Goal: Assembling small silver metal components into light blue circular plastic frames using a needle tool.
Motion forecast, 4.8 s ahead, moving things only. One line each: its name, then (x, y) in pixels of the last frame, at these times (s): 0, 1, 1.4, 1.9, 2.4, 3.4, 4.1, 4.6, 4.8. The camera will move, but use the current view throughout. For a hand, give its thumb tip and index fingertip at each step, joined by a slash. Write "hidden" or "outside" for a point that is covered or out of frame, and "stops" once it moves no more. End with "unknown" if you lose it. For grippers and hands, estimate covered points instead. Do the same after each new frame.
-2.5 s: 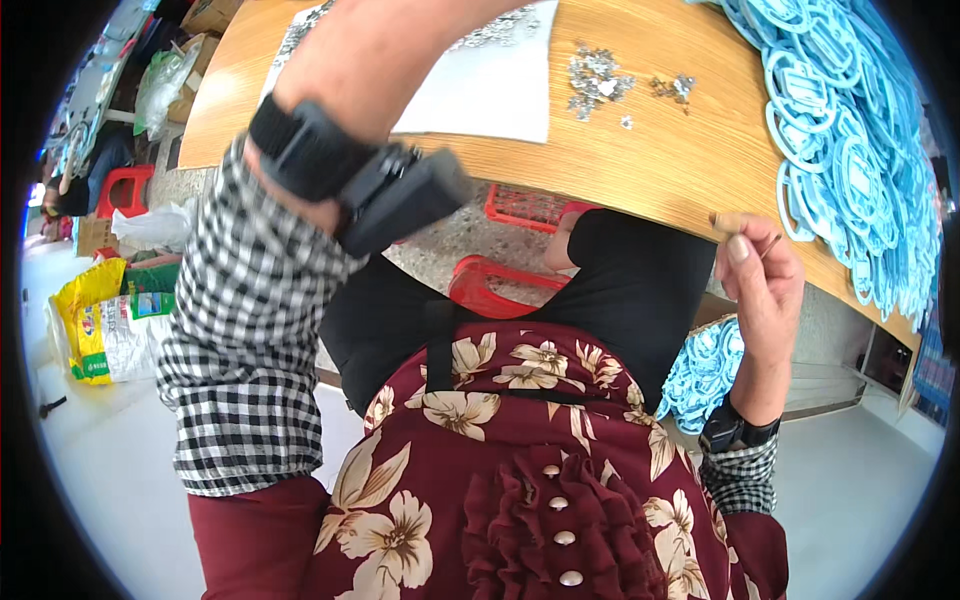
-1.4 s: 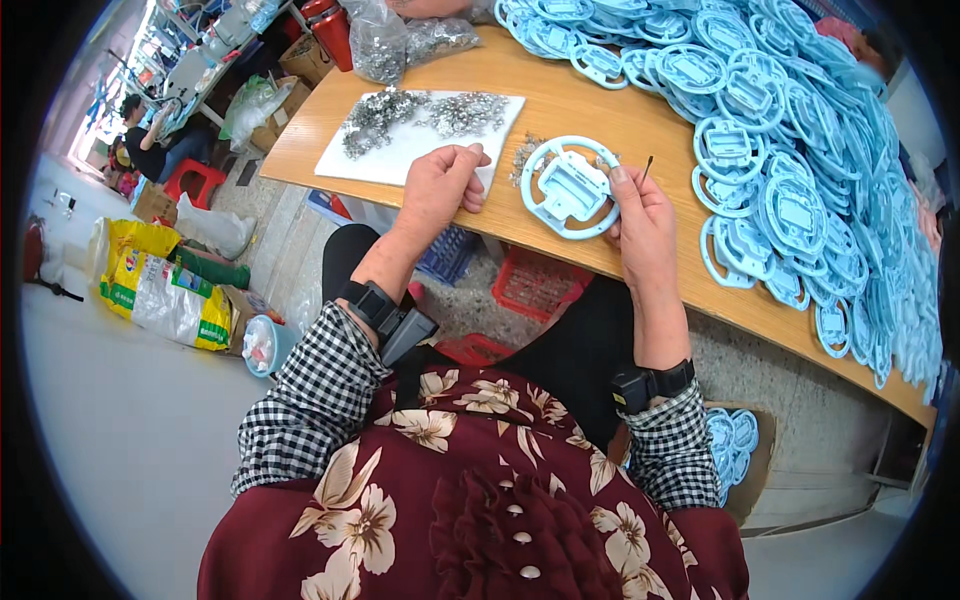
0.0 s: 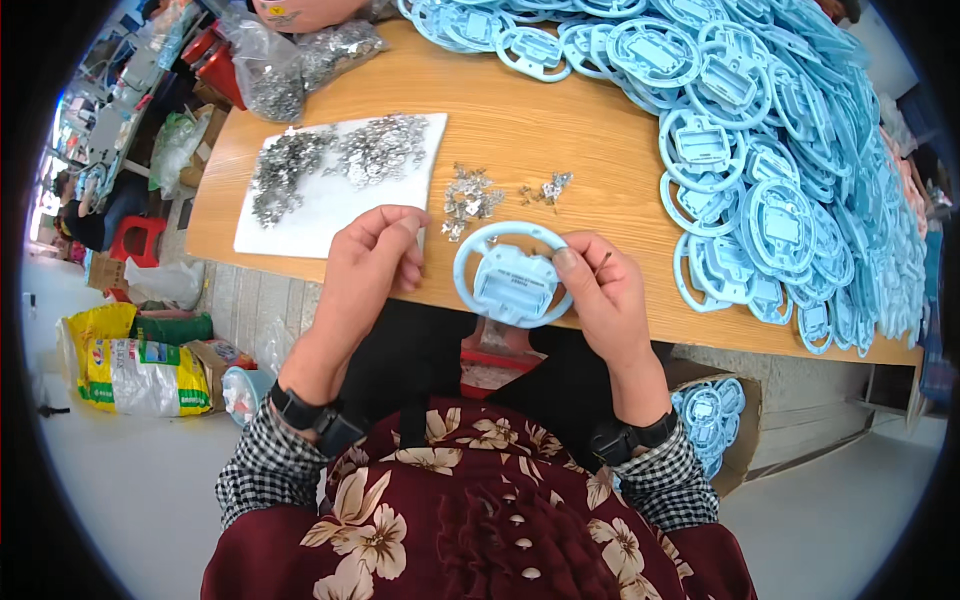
light blue circular plastic frame: (514, 276) (499, 290) (498, 292) (502, 297) (504, 295) (507, 284) (504, 260) (511, 275) (509, 277)
thin metal needle tool: hidden (607, 216) (596, 206) (554, 204) (560, 197) (583, 210) (594, 244) (592, 235) (571, 246)
small silver spring contact: hidden hidden hidden hidden (526, 222) (546, 238) (555, 268) (555, 260) (549, 263)
left hand: (414, 227)/(432, 222) (493, 239)/(512, 253) (500, 238)/(523, 242) (519, 241)/(523, 241) (504, 221)/(516, 236) (488, 208)/(510, 209) (459, 206)/(483, 196) (510, 268)/(520, 241) (512, 259)/(519, 226)
right hand: (565, 251)/(545, 255) (574, 218)/(578, 207) (582, 223)/(595, 224) (545, 234)/(562, 239) (534, 234)/(547, 228) (550, 245)/(555, 244) (562, 278)/(557, 282) (566, 274)/(563, 254) (562, 271)/(563, 246)

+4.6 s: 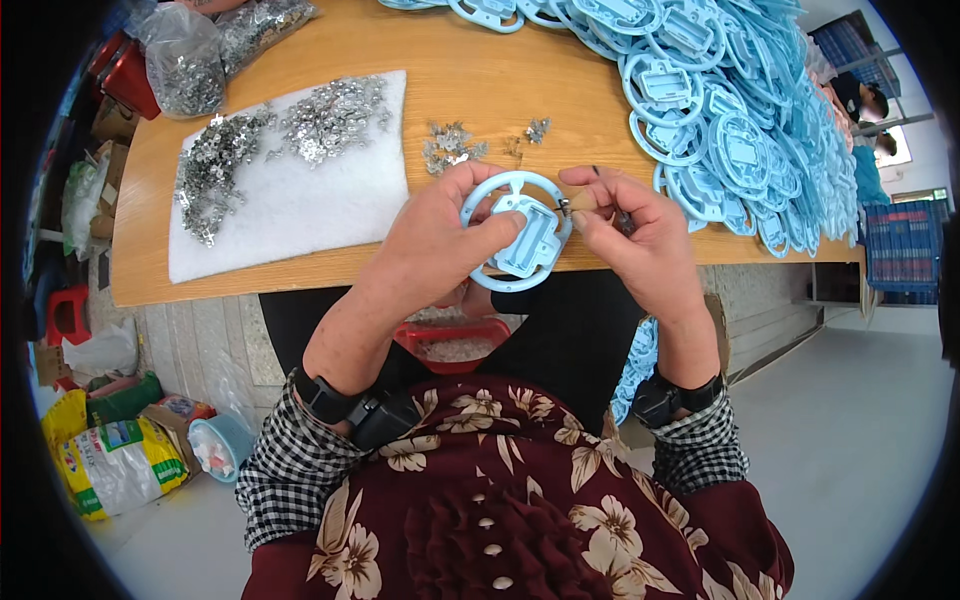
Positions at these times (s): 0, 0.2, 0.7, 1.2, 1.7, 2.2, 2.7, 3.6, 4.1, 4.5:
light blue circular plastic frame: (514, 231) (510, 235) (515, 241) (515, 242) (519, 239) (515, 243) (515, 245) (518, 240) (491, 221) (490, 220)
thin metal needle tool: (598, 177) (571, 192) (535, 216) (548, 228) (596, 202) hidden hidden (593, 205) (572, 195) (579, 213)
left hand: (519, 223)/(513, 195) (517, 214)/(505, 181) (521, 214)/(501, 185) (518, 210)/(501, 188) (515, 212)/(508, 189) (521, 229)/(517, 192) (523, 227)/(503, 190) (519, 222)/(513, 186) (500, 197)/(523, 184) (515, 213)/(529, 178)
right hand: (580, 219)/(569, 200) (567, 218)/(561, 194) (563, 223)/(558, 207) (571, 243)/(544, 199) (576, 218)/(570, 194) (588, 211)/(581, 197) (579, 241)/(558, 212) (585, 226)/(579, 208) (581, 222)/(567, 191) (537, 235)/(530, 212)

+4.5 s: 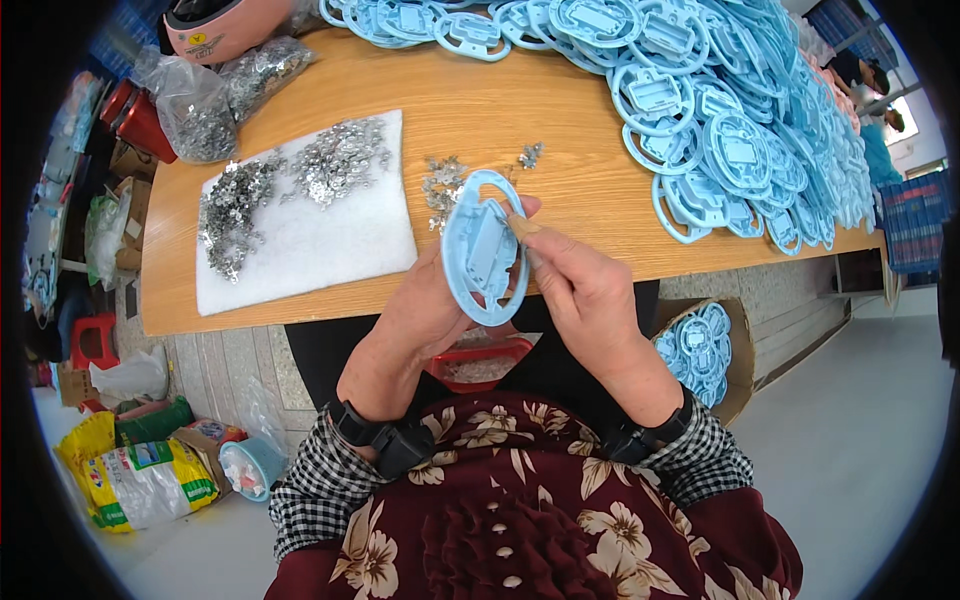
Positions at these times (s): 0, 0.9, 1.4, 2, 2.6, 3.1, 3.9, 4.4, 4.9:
light blue circular plastic frame: (486, 247) (524, 351) (451, 341) (477, 300) (487, 297) (480, 269) (493, 278) (491, 290) (474, 291)
thin metal needle tool: (571, 233) (592, 273) (496, 204) (509, 187) (516, 173) (544, 219) (540, 235) (565, 230) (561, 208)
small silver metal plate: hidden hidden hidden (484, 225) (495, 215) (529, 246) hidden hidden hidden
left hand: (507, 239)/(522, 203) (510, 302)/(526, 295) (420, 270)/(448, 275) (462, 226)/(472, 237) (474, 224)/(478, 235) (446, 218)/(469, 207) (459, 227)/(480, 212) (471, 266)/(480, 206) (445, 259)/(472, 230)
right hand: (532, 259)/(524, 237) (585, 295)/(570, 293) (495, 226)/(506, 209) (496, 234)/(503, 224) (506, 206)/(516, 226) (542, 251)/(550, 246) (530, 256)/(542, 248) (534, 253)/(523, 270) (511, 236)/(499, 256)

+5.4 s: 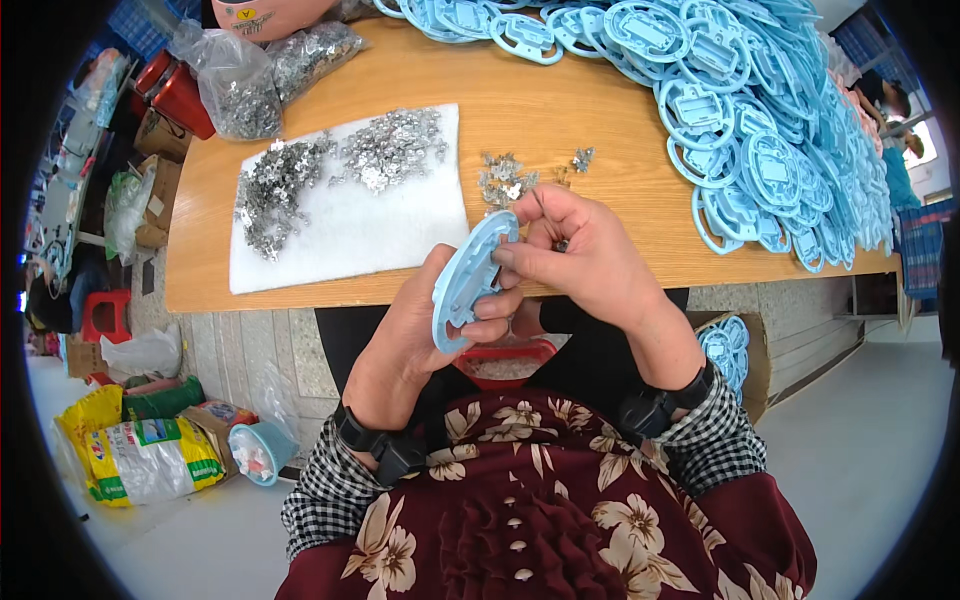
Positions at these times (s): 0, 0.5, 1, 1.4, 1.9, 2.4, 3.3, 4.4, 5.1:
light blue circular plastic frame: (474, 279) (473, 333) (458, 330) (451, 328) (444, 323) (427, 292) (432, 281) stops
thin metal needle tool: (542, 207) (480, 184) (432, 169) (425, 162) (432, 164) (416, 161) (421, 243) hidden (428, 251)
small silver metal tab: hidden hidden hidden hidden hidden (409, 212) (414, 244) hidden hidden
left hand: (453, 233)/(507, 243) (458, 297)/(490, 270) (441, 306)/(457, 272) (426, 283)/(451, 263) (412, 265)/(438, 256) (407, 231)/(416, 230) (387, 241)/(408, 222) stops
right hand: (501, 254)/(506, 227) (517, 239)/(511, 218) (438, 185)/(446, 171) (438, 179)/(441, 171) (444, 180)/(450, 167) (408, 212)/(420, 212) (432, 256)/(427, 243) (474, 279)/(441, 247) (442, 243)/(463, 244)

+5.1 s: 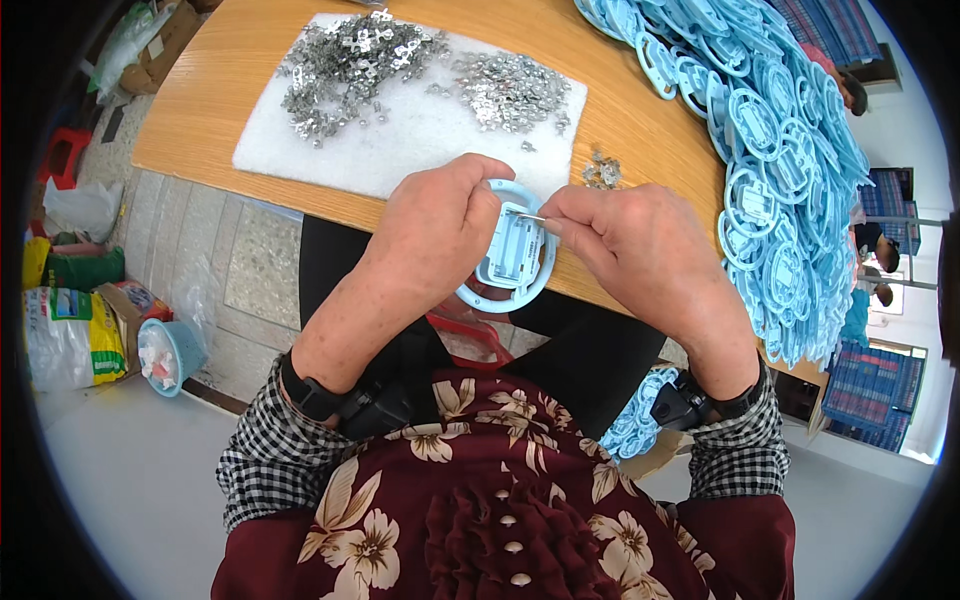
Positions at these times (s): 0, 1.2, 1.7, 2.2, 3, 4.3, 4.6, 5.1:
light blue circular plastic frame: (506, 247) (504, 254) (519, 252) (567, 277) (515, 240) (675, 395) hidden hidden
thin metal needle tool: (533, 219) hidden (612, 194) (626, 211) (583, 199) hidden hidden hidden
left hand: (482, 184)/(493, 179) (486, 182)/(495, 181) (493, 188)/(516, 186) (533, 261)/(548, 207) (532, 226)/(557, 222) (574, 246)/(579, 242) (627, 204)/(623, 202) (627, 44)/(614, 54)
right hand: (561, 221)/(568, 228) (551, 206)/(558, 201) (586, 230)/(591, 219) (623, 230)/(591, 242) (551, 227)/(559, 220) (698, 404)/(685, 417) (702, 402)/(688, 404) (688, 296)/(689, 298)

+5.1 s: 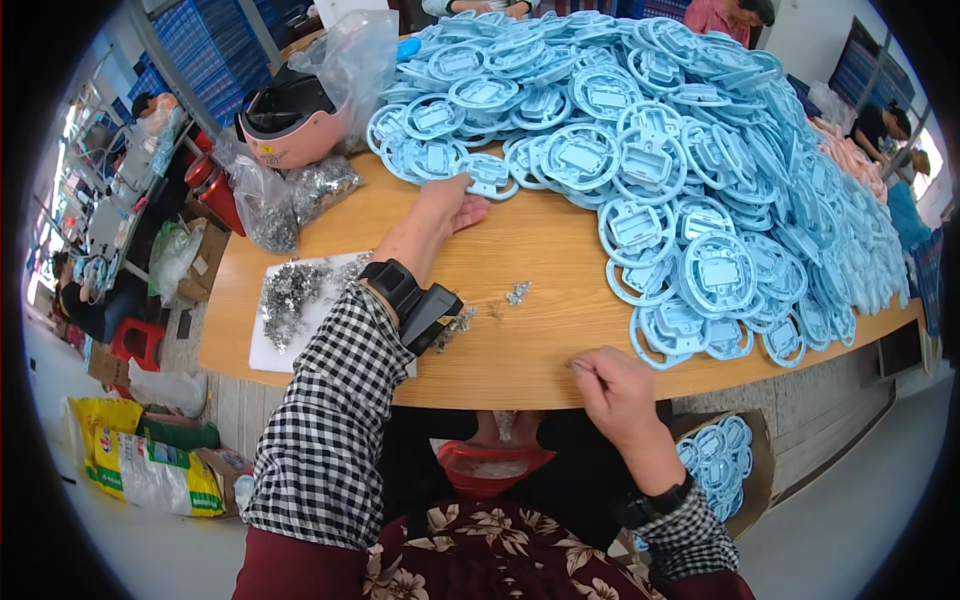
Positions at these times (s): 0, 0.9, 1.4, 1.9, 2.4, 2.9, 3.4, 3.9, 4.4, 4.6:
light blue circular plastic frame: (486, 175) (533, 312) (545, 366) (483, 411) (484, 414) (483, 413) (486, 411) (480, 402) (497, 318) (489, 351)
thin metal needle tool: hidden (601, 339) (608, 351) (547, 279) (559, 283) (556, 284) (526, 336) (539, 315) (556, 328) (544, 348)
small silver spring contact: hidden hidden hidden hidden hidden (553, 294) (511, 350) (514, 345) (526, 352) (517, 383)
left hand: (467, 177)/(472, 188) (488, 296)/(504, 302) (517, 337)/(536, 337) (492, 373)/(503, 392) (494, 372)/(502, 393) (496, 363)/(508, 376) (498, 347)/(510, 354) (492, 346)/(502, 352) (459, 306)/(467, 285) (471, 310)/(475, 269)
right hand: (577, 368)/(582, 368) (584, 350)/(585, 352) (590, 354)/(587, 352) (549, 290)/(553, 279) (556, 298)/(560, 290) (555, 298)/(564, 293) (520, 353)/(529, 342) (527, 349)/(533, 351) (534, 355)/(531, 358) (533, 376)/(536, 377)

